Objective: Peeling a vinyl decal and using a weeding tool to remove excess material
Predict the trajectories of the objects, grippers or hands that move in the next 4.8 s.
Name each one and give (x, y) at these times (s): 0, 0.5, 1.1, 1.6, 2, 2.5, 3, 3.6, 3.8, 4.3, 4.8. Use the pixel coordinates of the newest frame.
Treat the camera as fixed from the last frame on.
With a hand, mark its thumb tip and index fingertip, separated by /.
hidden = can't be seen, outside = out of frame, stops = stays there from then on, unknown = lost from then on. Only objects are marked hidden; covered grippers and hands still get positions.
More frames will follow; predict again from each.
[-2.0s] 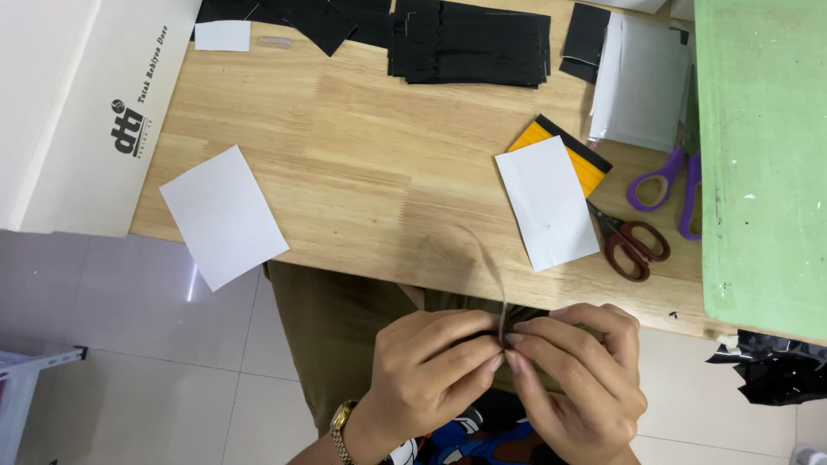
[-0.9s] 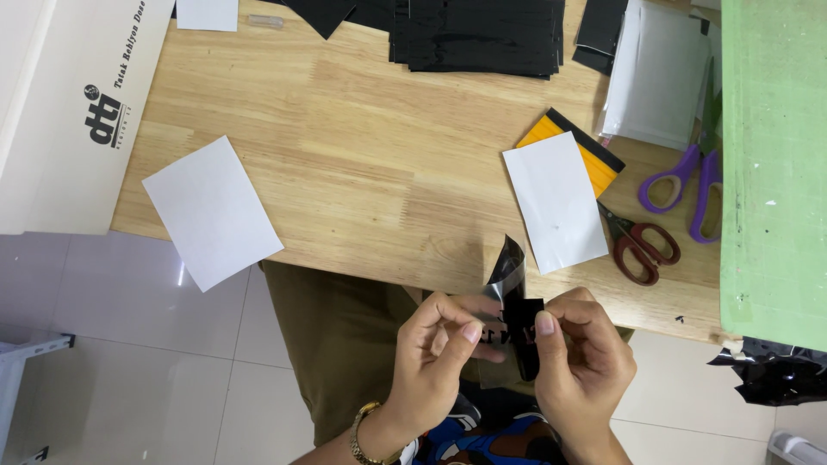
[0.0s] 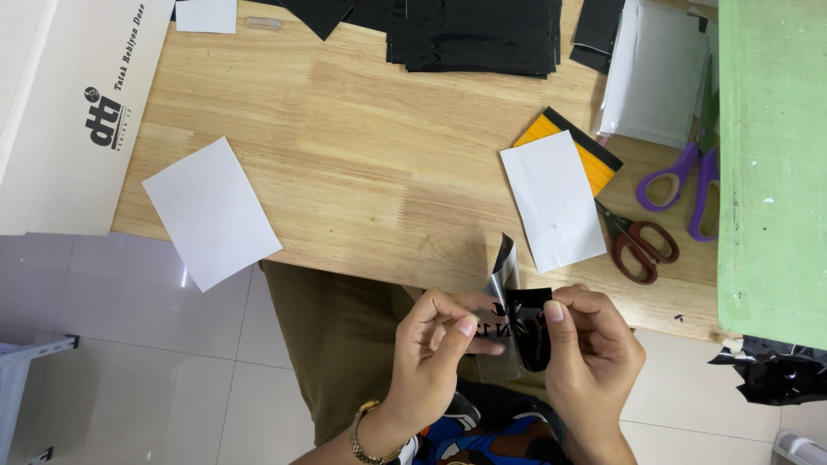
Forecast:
clear film with black lettering: (495, 320) (495, 322) (493, 321) (490, 320) (489, 319) (490, 319) (484, 316) (481, 314) stops
black excess vinyl strip: (530, 325) (533, 328) (538, 328) (540, 325) (544, 324) (549, 324) (551, 324) (555, 321) (557, 320) (560, 315) (564, 315)
left hand: (473, 318)/(471, 328) (471, 320)/(467, 331) (468, 317)/(463, 331) (464, 316)/(456, 330) (460, 318)/(452, 331) (457, 319)/(450, 332) (453, 318)/(449, 332) (447, 314)/(441, 328) (445, 313)/(440, 327) stops
right hand: (554, 302)/(552, 308) (560, 302)/(555, 311) (569, 301)/(565, 312) (575, 300)/(574, 306) (583, 300)/(582, 303) (591, 300)/(589, 304) (596, 299)/(593, 305) (604, 296)/(604, 299) (608, 297)/(610, 300) (615, 292)/(615, 295) (621, 291)/(619, 294)

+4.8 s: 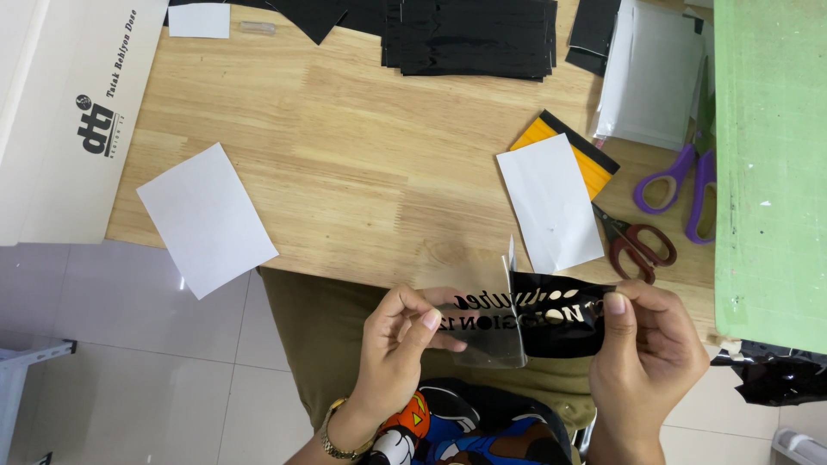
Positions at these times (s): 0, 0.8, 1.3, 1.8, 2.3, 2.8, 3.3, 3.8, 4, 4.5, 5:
clear film with black lettering: (474, 310) (473, 310) (471, 310) (472, 310) (472, 309) (477, 308) (475, 308) (457, 303) (449, 300) (441, 301) (435, 299)
black excess vinyl strip: (562, 315) (566, 315) (568, 315) (573, 314) (582, 314) (589, 311) (593, 313) (582, 309) (577, 306) stops
left hand: (437, 313)/(433, 326) (427, 313)/(425, 325) (426, 314)/(422, 324) (424, 311)/(421, 323) (420, 308)/(416, 321) (422, 309)/(418, 320) (416, 307)/(410, 320) (396, 303)/(391, 316) (385, 300)/(381, 316) (376, 300)/(373, 315) (367, 297)/(364, 313)
right hand: (619, 291)/(617, 294) (630, 290)/(628, 293) (633, 289)/(632, 292) (645, 289)/(643, 294) (659, 290)/(655, 296) (668, 290)/(666, 296) (674, 291)/(670, 299) (667, 290)/(663, 295) stops

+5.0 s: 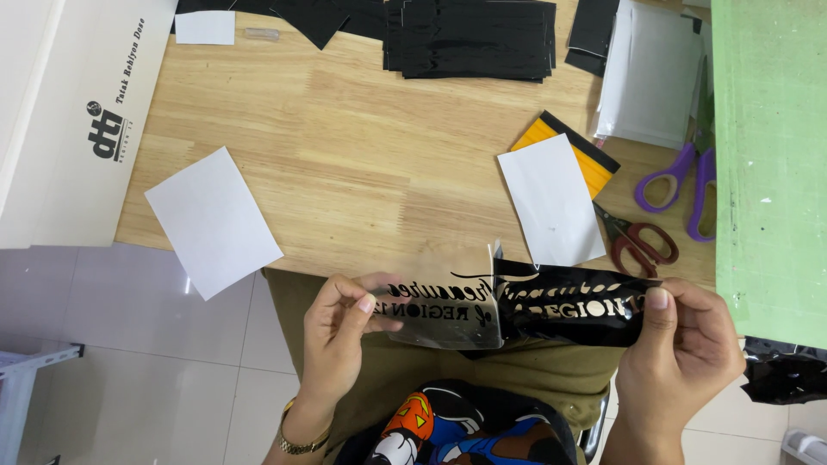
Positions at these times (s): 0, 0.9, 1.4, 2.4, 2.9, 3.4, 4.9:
clear film with black lettering: (437, 298) (421, 295) (416, 294) (405, 293) (400, 298) (419, 267) (428, 245)
black excess vinyl strip: (572, 305) (569, 305) (569, 305) (571, 307) (595, 350) outside hidden
left hand: (369, 297)/(366, 313) (350, 292)/(349, 307) (341, 292)/(342, 305) (326, 289)/(328, 300) (331, 287)/(331, 296) (368, 285)/(376, 281) (379, 254)/(384, 250)
right hand: (663, 287)/(662, 292) (666, 284)/(664, 290) (667, 285)/(665, 291) (674, 289)/(674, 292) (748, 356)/(748, 350) outside (551, 242)/(606, 192)

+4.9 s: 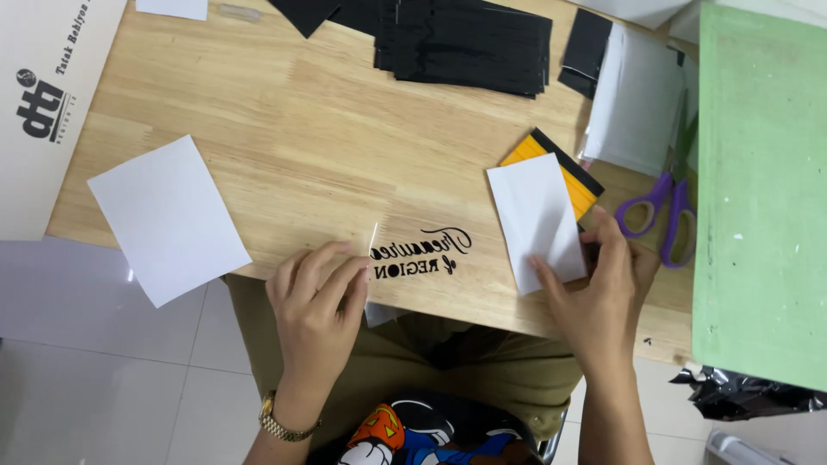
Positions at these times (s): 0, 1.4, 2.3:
clear film with black lettering: (411, 256) (433, 245) (433, 245)
white rectangular backing paper: (536, 222) (562, 234) (563, 435)
left hand: (362, 266)/(367, 262) (448, 334)/(435, 297) (563, 418)/(556, 414)
right hand: (537, 261)/(595, 216) (551, 292)/(586, 227) (563, 446)/(589, 435)

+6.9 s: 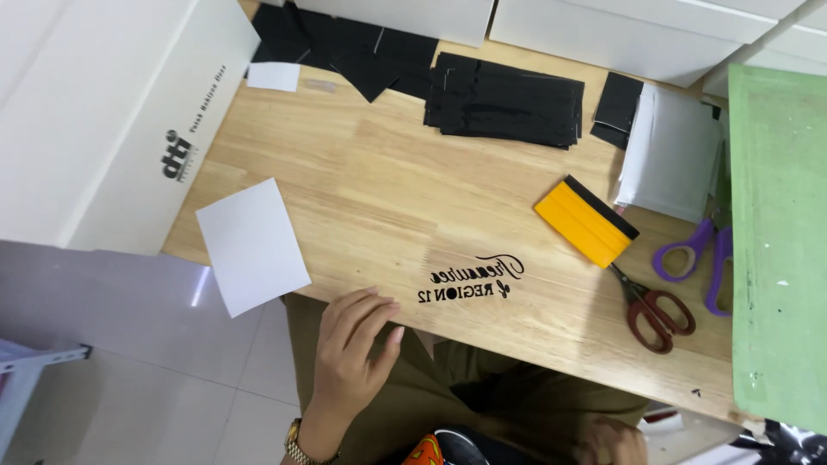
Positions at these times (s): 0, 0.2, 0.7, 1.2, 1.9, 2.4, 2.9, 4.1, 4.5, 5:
clear film with black lettering: (470, 280) (470, 280) (470, 280) (470, 280) (466, 314) (468, 312) (500, 307) (507, 304) stops
yellow squeegee with black edge: (585, 221) (585, 221) (540, 238) (474, 223) (474, 223) (500, 225) (527, 213) stops
pink patterned weeding pen: hidden (626, 227) (592, 239) (624, 244) (530, 314) (515, 266) (519, 357) (508, 370) (508, 369) (503, 359)
left hand: (398, 328)/(395, 308) (413, 324)/(414, 303) (405, 310)/(400, 289) (432, 336)/(421, 295) (441, 340)/(439, 307) (444, 337)/(439, 306) (470, 326)/(474, 288) (474, 305)/(476, 292) stops
right hand: (583, 441)/(586, 427) (595, 400)/(599, 406) (604, 263)/(595, 235) (610, 254)/(633, 237) (514, 326)/(518, 303) (499, 275)/(508, 270) (533, 383)/(522, 370) (522, 409)/(524, 393) (521, 405)/(523, 391) (514, 396)/(516, 386)

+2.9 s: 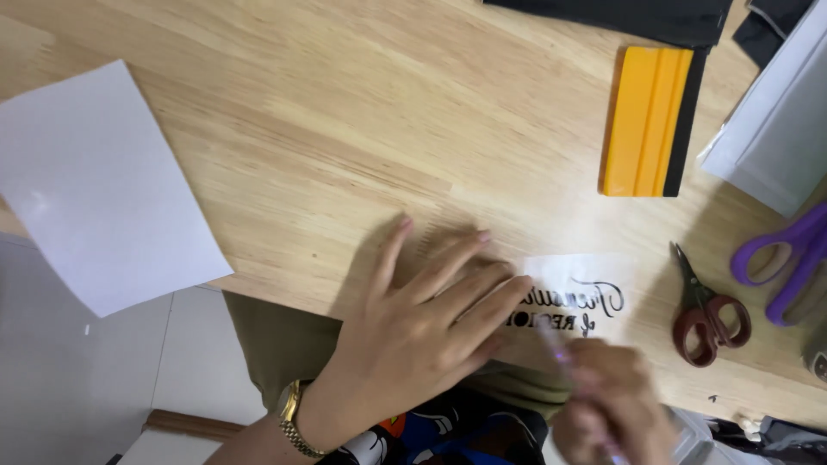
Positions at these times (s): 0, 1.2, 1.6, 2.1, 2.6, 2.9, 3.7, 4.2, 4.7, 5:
clear film with black lettering: (558, 307) (563, 288) stops
pink patterned weeding pen: (578, 385) (540, 358) (540, 356) (538, 350) (539, 354) (536, 348) stops
left hand: (507, 327)/(523, 278) (515, 296)/(518, 267) (517, 296)/(517, 267) (519, 296)/(517, 270) (520, 297)/(517, 271) (520, 293)/(517, 270) (518, 291)/(518, 270) (519, 291)/(517, 271) (523, 299)/(519, 272) (523, 301)/(519, 272)
right hand: (582, 400)/(566, 374) (545, 391)/(554, 381) (545, 389)/(552, 377) (541, 386)/(547, 378) (542, 389)/(545, 378) (539, 379)/(546, 387) (540, 384)/(540, 378) (541, 378)/(543, 387) (534, 379)/(543, 371) (532, 378)/(540, 374)

